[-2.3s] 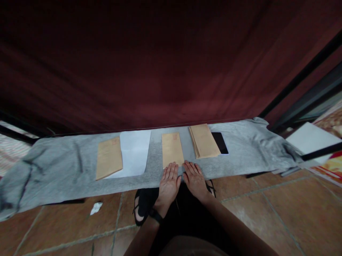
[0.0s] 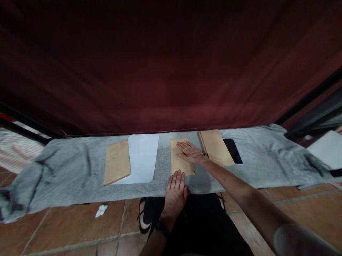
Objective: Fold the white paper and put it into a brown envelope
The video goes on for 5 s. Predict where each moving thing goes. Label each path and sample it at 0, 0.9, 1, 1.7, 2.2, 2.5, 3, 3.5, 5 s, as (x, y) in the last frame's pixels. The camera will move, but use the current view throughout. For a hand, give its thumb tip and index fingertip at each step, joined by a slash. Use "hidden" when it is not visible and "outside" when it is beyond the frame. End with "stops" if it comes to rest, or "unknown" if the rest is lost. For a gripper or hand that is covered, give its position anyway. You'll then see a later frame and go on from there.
brown envelope: (181, 156) (181, 156) (181, 156) (181, 156) (181, 156) (181, 156) (181, 156) (181, 156) (189, 158)
left hand: (183, 187)/(185, 174) (183, 187)/(184, 174) (184, 187)/(185, 174) (184, 187)/(185, 175) (184, 187)/(184, 176) (184, 188)/(184, 177) (183, 188)/(184, 177) (182, 189)/(181, 176) (183, 174)/(181, 167)
right hand: (179, 155)/(177, 146) (181, 163)/(175, 159) (179, 155)/(176, 149) (174, 160)/(170, 154) (178, 171)/(172, 167) (180, 176)/(174, 171) (181, 188)/(177, 175) (188, 187)/(188, 174) (190, 175)/(186, 179)

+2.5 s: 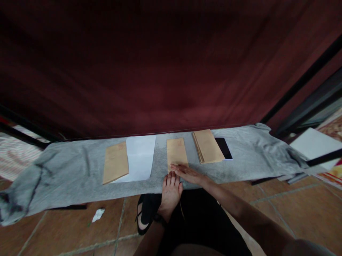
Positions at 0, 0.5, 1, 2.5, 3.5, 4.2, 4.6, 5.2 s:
left hand: (179, 183)/(179, 174) (179, 184)/(179, 174) (177, 184)/(176, 173) (178, 171)/(176, 164) (177, 151)/(175, 143) (183, 152)/(185, 145) (186, 159)/(187, 151) (189, 172)/(190, 162)
right hand: (175, 172)/(170, 168) (177, 183)/(173, 172) (183, 182)/(182, 171) (184, 170)/(181, 174) (188, 180)/(184, 171) stops

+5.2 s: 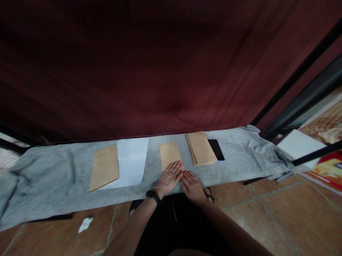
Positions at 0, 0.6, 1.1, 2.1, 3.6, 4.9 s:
left hand: (182, 175)/(183, 165) (180, 189)/(181, 178) (165, 183)/(172, 176) (172, 187)/(175, 175) (177, 152)/(178, 146) (175, 192)/(169, 178)
right hand: (184, 185)/(179, 176) (184, 183)/(178, 176) (182, 181)/(177, 175) (172, 153)/(173, 144) (178, 189)/(172, 177) (182, 189)/(178, 179)

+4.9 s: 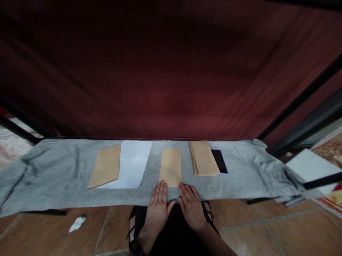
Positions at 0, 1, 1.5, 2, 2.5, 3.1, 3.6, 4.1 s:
brown envelope: (171, 166) (171, 166) (171, 164) (169, 169) (169, 172) (170, 171) (170, 172) (186, 164)
left hand: (173, 201)/(168, 184) (166, 195)/(167, 184) (163, 191)/(166, 182) (163, 180)/(159, 172) (174, 164)/(173, 156) (179, 174)/(181, 167) (175, 205)/(179, 191) (161, 188)/(162, 175)
right hand: (180, 198)/(177, 187) (180, 184)/(179, 175) (177, 177)/(175, 178) (180, 181)/(178, 181) (182, 184)/(181, 181) (183, 183)/(182, 181) (182, 185)/(180, 180) (201, 174)/(200, 170)

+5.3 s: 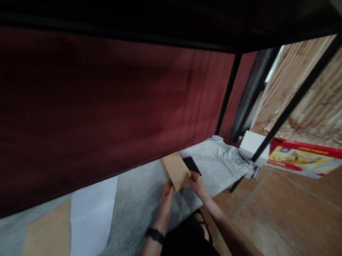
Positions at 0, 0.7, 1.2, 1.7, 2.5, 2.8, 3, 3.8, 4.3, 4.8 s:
white paper sheet: (88, 223) (88, 223) (88, 223) (88, 225) (130, 211) (135, 210) (132, 209) (137, 202) stops
left hand: (170, 190)/(169, 181) (176, 188)/(173, 178) (177, 190)/(171, 181) (128, 231)/(122, 215) (146, 238)/(150, 217) (154, 233)/(157, 214) (151, 235)/(155, 215) (129, 238)/(124, 224) (128, 238)/(127, 221) (140, 201)/(140, 191)
right hand: (190, 179)/(188, 173) (188, 179)/(185, 173) (188, 183)/(186, 174) (170, 215)/(161, 208) (168, 212)/(164, 204) (161, 204)/(157, 199) (159, 203)/(153, 198) (162, 200)/(155, 196) (141, 226)/(136, 213) (139, 226)/(137, 214)

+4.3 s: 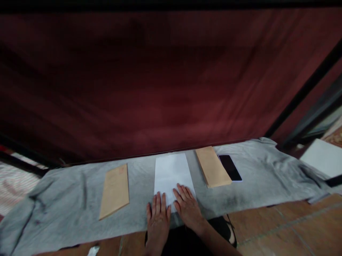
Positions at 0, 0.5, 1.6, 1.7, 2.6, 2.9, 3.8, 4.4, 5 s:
left hand: (167, 208)/(165, 194) (176, 181)/(175, 173) (172, 193)/(174, 181) (171, 201)/(173, 188) (167, 210)/(170, 195) (168, 211)/(170, 195) (170, 207)/(167, 191) (159, 181)/(155, 173) (168, 214)/(172, 200)
right hand: (177, 203)/(173, 191) (175, 202)/(174, 191) (176, 203)/(173, 191) (176, 203)/(173, 191) (163, 174)/(161, 167) (160, 163)/(162, 157) (182, 199)/(184, 184) stops

